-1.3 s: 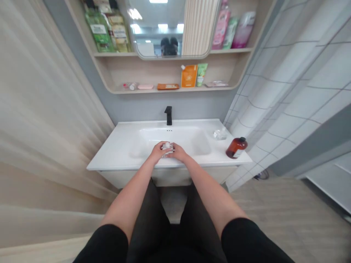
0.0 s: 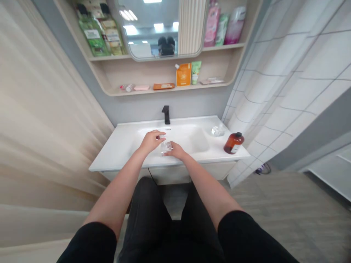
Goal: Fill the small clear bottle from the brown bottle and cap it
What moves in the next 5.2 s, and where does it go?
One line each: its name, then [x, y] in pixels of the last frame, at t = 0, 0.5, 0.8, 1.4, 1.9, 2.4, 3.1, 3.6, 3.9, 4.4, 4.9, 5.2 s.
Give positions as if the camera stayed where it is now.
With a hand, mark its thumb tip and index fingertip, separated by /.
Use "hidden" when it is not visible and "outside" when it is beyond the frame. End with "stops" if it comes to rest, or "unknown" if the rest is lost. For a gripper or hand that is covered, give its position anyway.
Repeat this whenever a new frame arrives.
small clear bottle: [167, 148] [167, 148] [166, 148] [167, 148] [166, 147] [162, 149] [109, 154] stops
white pump cap with tube: [161, 137] [139, 139] [111, 144] [115, 146] stops
brown bottle with white label: [234, 143] [234, 143] [234, 143] [234, 143] [234, 143] [234, 143] [234, 143] [234, 143] [234, 143] [179, 143] [169, 147] [168, 147]
black screw cap: [239, 134] [239, 134] [239, 134] [239, 134] [239, 134] [239, 134] [239, 134] [239, 134] [239, 134] [173, 141] [163, 146] [162, 147]
left hand: [165, 138]/[166, 135] [143, 139]/[141, 137] [117, 146]/[115, 146] [118, 146]/[115, 146] [155, 151]/[154, 142] [162, 154]/[159, 145] [114, 155]/[102, 153] [126, 156]/[116, 148] [153, 150]/[151, 144] [159, 147]/[160, 144] [164, 147]/[165, 146] [162, 144]/[163, 146]
right hand: [163, 155]/[167, 148] [164, 155]/[167, 147] [164, 155]/[167, 147] [164, 155]/[167, 147] [164, 155]/[166, 146] [164, 154]/[165, 142] [166, 146]/[167, 145] [199, 147]/[203, 147] [227, 145]/[249, 141] [179, 150]/[180, 138] [173, 152]/[170, 142] [172, 152]/[169, 142]

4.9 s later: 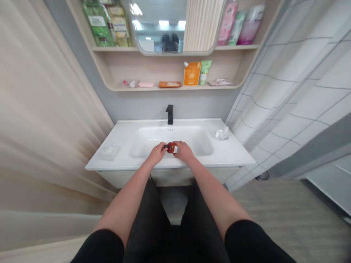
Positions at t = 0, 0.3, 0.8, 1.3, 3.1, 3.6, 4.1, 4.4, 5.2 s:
small clear bottle: [109, 152] [109, 152] [109, 152] [109, 152] hidden [152, 138] [160, 141] stops
brown bottle with white label: [172, 148] [171, 148] [171, 147] [172, 147] [180, 141] [177, 142] [175, 144] stops
black screw cap: [166, 147] [165, 148] [164, 147] hidden [121, 158] stops
left hand: [167, 148]/[168, 146] [165, 145]/[165, 147] [165, 144]/[164, 150] [160, 141]/[160, 148] unknown
right hand: [175, 154]/[173, 143] [175, 154]/[172, 143] [174, 154]/[172, 143] [175, 154]/[174, 144] [175, 146]/[182, 138] [174, 149]/[179, 139] [173, 151]/[176, 140] stops

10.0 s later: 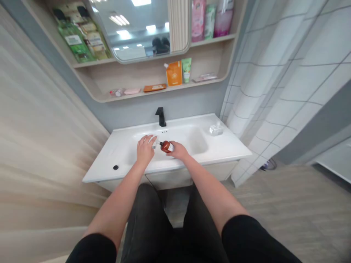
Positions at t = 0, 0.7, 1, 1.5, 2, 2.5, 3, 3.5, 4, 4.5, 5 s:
small clear bottle: [153, 142] [155, 139] [155, 138] [156, 135] [158, 134] [159, 131] [162, 127] [163, 126] [163, 126] [163, 126] [160, 127]
brown bottle with white label: [167, 147] [168, 145] [168, 145] [168, 143] stops
left hand: [150, 147]/[156, 137] [151, 143]/[158, 134] [151, 143]/[159, 133] [152, 140]/[161, 131] [154, 138]/[164, 131] [156, 136]/[166, 130] [160, 135]/[170, 130] [161, 135]/[171, 131] [161, 135]/[171, 132] [162, 135]/[171, 132] [158, 136]/[168, 129]
right hand: [167, 155]/[168, 144] [166, 153]/[168, 142] [166, 152]/[169, 141] [166, 151]/[169, 140] [166, 150]/[169, 139] [166, 149]/[170, 138] stops

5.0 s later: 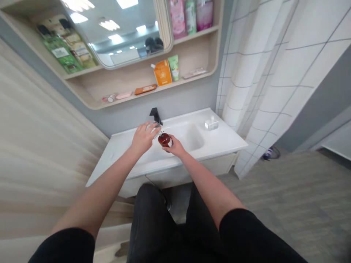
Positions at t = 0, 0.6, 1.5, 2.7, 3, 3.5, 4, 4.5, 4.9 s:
small clear bottle: [153, 128] [145, 150] [146, 151] [96, 167] [100, 169] [97, 166] [155, 154] [168, 148] [172, 147]
white pump cap with tube: hidden hidden hidden hidden hidden hidden [100, 159] [119, 153] [134, 149]
brown bottle with white label: [166, 141] [168, 142] [221, 132] stops
left hand: [152, 137]/[161, 129] [150, 152]/[143, 149] [151, 155]/[145, 150] [104, 169]/[90, 167] [107, 170]/[93, 170] [106, 168]/[92, 166] [155, 164]/[151, 148] unknown
right hand: [162, 148]/[165, 136] [163, 148]/[168, 137] [214, 134]/[225, 127] [177, 152]/[179, 151] [177, 152]/[179, 151] [176, 153]/[178, 149] [155, 160]/[155, 146] [166, 153]/[168, 144] [169, 153]/[170, 143]

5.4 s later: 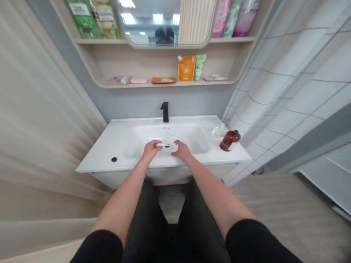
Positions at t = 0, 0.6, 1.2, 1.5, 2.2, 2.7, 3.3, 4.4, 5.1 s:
small clear bottle: [174, 148] [171, 148] [170, 149] [171, 148] [170, 148] [170, 148] [171, 149] [117, 127] [118, 129]
white pump cap with tube: [160, 145] [164, 147] [167, 148] [167, 148] [165, 147] [165, 146] [166, 147] [114, 122] [115, 123]
left hand: [162, 148]/[162, 144] [167, 150]/[165, 146] [166, 147]/[166, 146] [167, 148]/[166, 146] [165, 150]/[167, 144] [166, 149]/[166, 145] [167, 149]/[165, 148] [124, 131]/[113, 124] [151, 142]/[148, 136]

